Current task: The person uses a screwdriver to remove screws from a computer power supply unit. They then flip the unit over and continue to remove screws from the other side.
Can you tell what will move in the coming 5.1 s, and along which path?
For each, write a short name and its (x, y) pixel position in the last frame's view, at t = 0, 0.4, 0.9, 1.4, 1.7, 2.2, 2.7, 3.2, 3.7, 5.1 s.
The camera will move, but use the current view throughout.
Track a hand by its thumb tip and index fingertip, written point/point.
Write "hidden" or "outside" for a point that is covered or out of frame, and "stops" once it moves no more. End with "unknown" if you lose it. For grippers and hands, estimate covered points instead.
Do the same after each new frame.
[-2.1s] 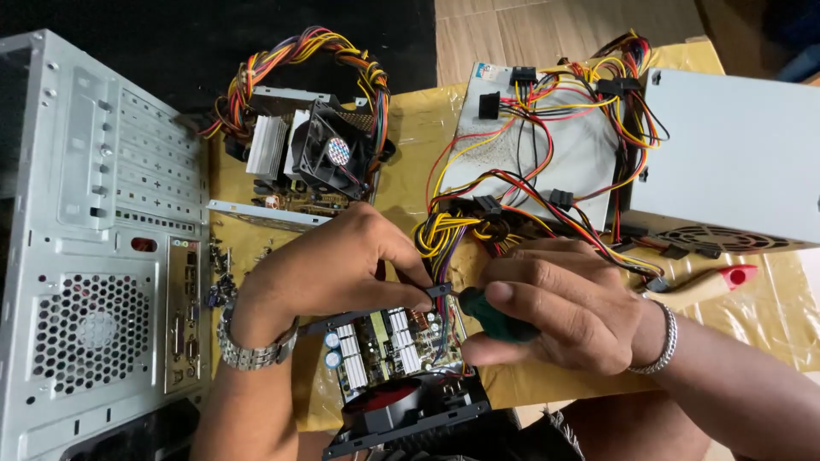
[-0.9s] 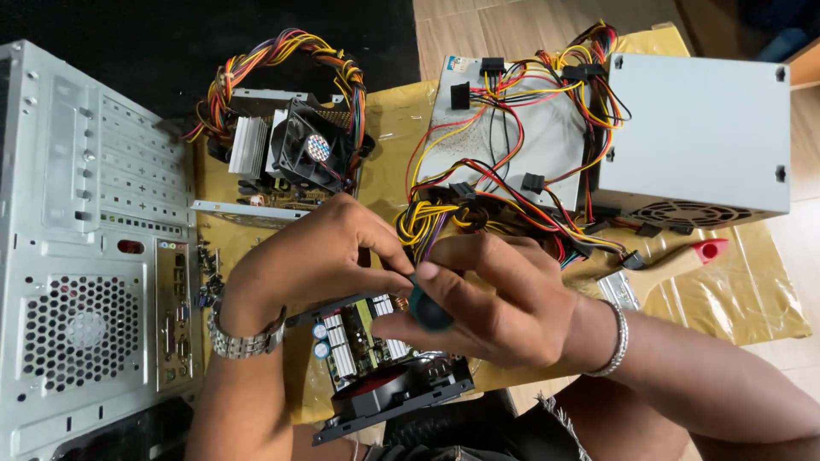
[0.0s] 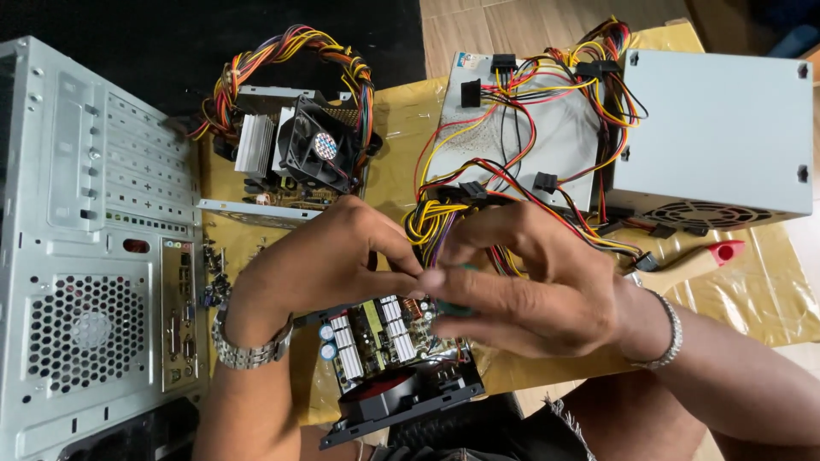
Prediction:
green-handled screwdriver: (448, 292) (444, 289) (460, 274) (565, 263) (615, 225) (607, 205) (566, 241) (586, 249) (538, 288) (482, 352)
left hand: (434, 294)/(419, 295) (428, 300)/(426, 290) (427, 298)/(423, 293) (440, 321)/(430, 276) (442, 330)/(429, 305) (256, 237)/(230, 280) (258, 255)/(243, 266) (445, 241)/(425, 267) (474, 235)/(467, 245) (469, 231)/(467, 226)
right hand: (435, 323)/(431, 268) (483, 307)/(434, 273) (501, 283)/(465, 246) (651, 268)/(694, 202) (767, 228)/(708, 170) (655, 158)/(658, 152) (651, 215)/(598, 192) (630, 220)/(607, 233) (592, 294)/(573, 233) (508, 372)/(517, 330)

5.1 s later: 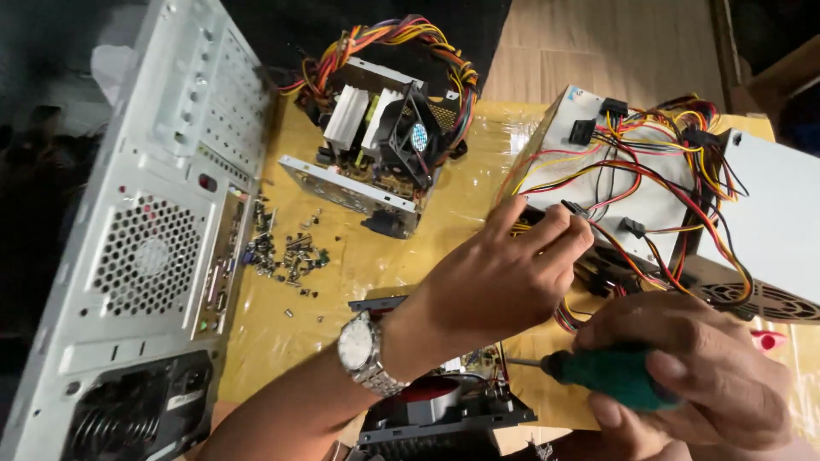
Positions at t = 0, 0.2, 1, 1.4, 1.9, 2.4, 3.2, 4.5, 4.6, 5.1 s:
green-handled screwdriver: (589, 370) (585, 374) (552, 361) (560, 371) (565, 350) (576, 360) (574, 350) (684, 344) (694, 348) (690, 336)
left hand: (568, 250)/(559, 245) (568, 252)/(560, 241) (557, 259)/(541, 272) (566, 267)/(543, 278) (512, 335)/(563, 341) (581, 381)/(562, 353) (578, 385)/(561, 346) (530, 377)/(559, 331) (530, 376)/(556, 330) (514, 361)/(498, 358)
right hand: (603, 397)/(658, 355) (583, 397)/(606, 355) (558, 411)/(548, 343) (595, 418)/(558, 374) (601, 402)/(571, 358) (600, 406)/(590, 372) (619, 405)/(585, 366) (756, 397)/(775, 302) (776, 402)/(770, 296) (805, 273)/outside

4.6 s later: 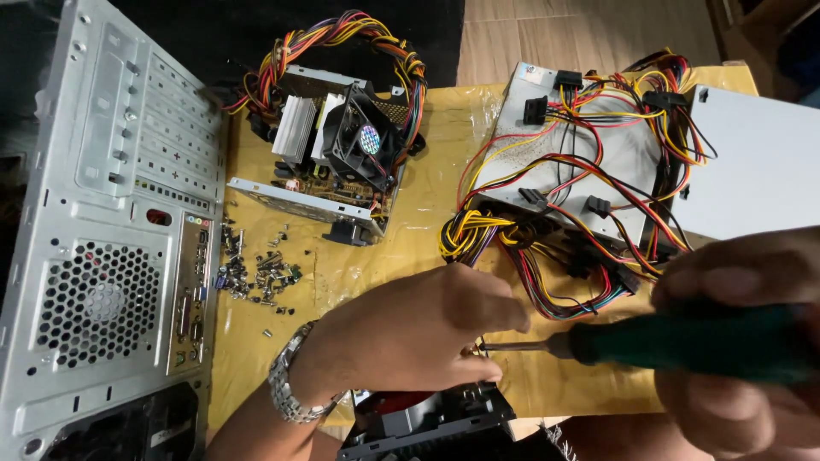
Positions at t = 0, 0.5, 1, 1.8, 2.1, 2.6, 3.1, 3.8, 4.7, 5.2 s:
green-handled screwdriver: (647, 343) (657, 323) (670, 300) (574, 334) (473, 394) (330, 437) (291, 451) (303, 455) (283, 451) (306, 440)
left hand: (500, 379)/(521, 330) (471, 371)/(454, 370) (394, 253)/(395, 284) (292, 329)/(283, 315) (328, 434)/(323, 401) (320, 432)/(318, 419) (309, 444)/(309, 428) (304, 447)/(307, 431) (301, 444)/(303, 433) (299, 441)/(304, 428)
right hand: (730, 398)/(721, 280) (768, 246)/(797, 262) (755, 259)/(797, 296) (657, 342)/(728, 274) (616, 376)/(545, 362) outside/(350, 432) outside/(306, 443) outside outside/(299, 411) outside/(327, 398)

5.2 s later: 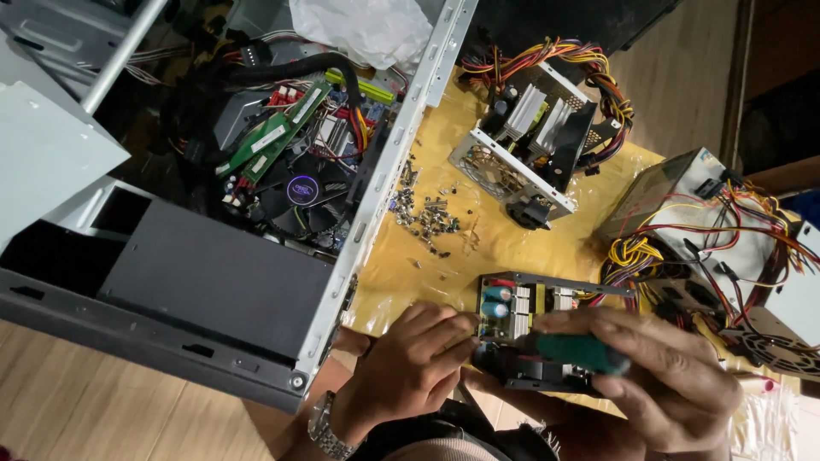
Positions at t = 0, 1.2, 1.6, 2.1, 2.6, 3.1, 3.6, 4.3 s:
green-handled screwdriver: (557, 347) (552, 339) (559, 332) (566, 337) (563, 332) (563, 333) (564, 332) (562, 339)
left hand: (468, 354)/(474, 345) (471, 342)/(476, 336) (482, 349)/(477, 338) stops
right hand: (601, 386)/(598, 321) (617, 370)/(597, 323) (589, 360)/(610, 311) (599, 363)/(617, 313) (604, 356)/(619, 305) (587, 353)/(619, 303) (599, 357)/(620, 305) (591, 352)/(617, 311)

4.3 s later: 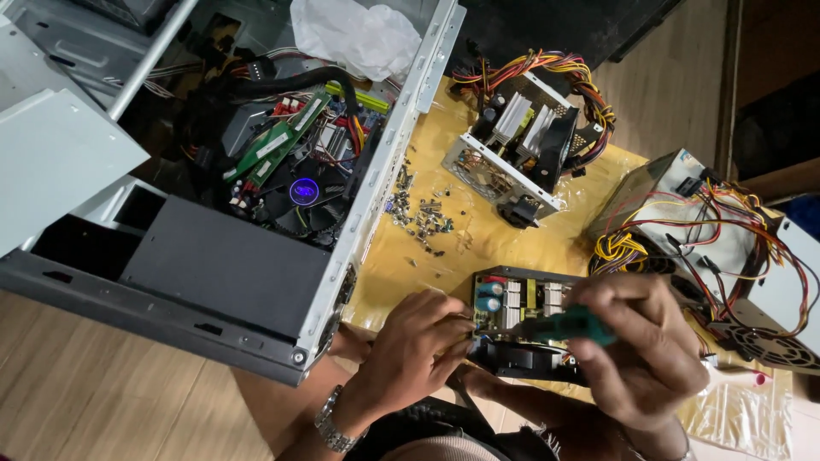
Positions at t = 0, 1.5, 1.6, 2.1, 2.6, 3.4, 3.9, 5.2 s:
right hand: (576, 340)/(598, 299) (566, 364)/(585, 317) (571, 348)/(592, 312) (586, 343)/(595, 296) (594, 347)/(601, 299) (581, 344)/(590, 294) (593, 347)/(595, 305) (586, 352)/(595, 304)

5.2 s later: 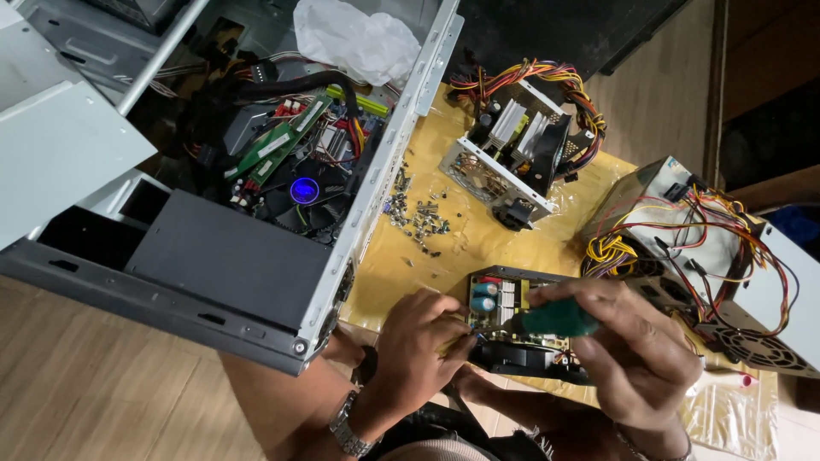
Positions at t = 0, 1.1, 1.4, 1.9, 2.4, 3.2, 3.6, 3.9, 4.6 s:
green-handled screwdriver: (541, 320) (537, 318) (556, 317) (561, 317) (543, 316) (548, 321) (547, 319) (554, 323) (559, 346)
right hand: (578, 347)/(586, 300) (588, 345)/(571, 303) (613, 329)/(625, 285) (612, 334)/(634, 295) (588, 329)/(603, 293) (584, 339)/(612, 301) (589, 340)/(602, 303) (589, 337)/(614, 312) (616, 380)/(621, 341)

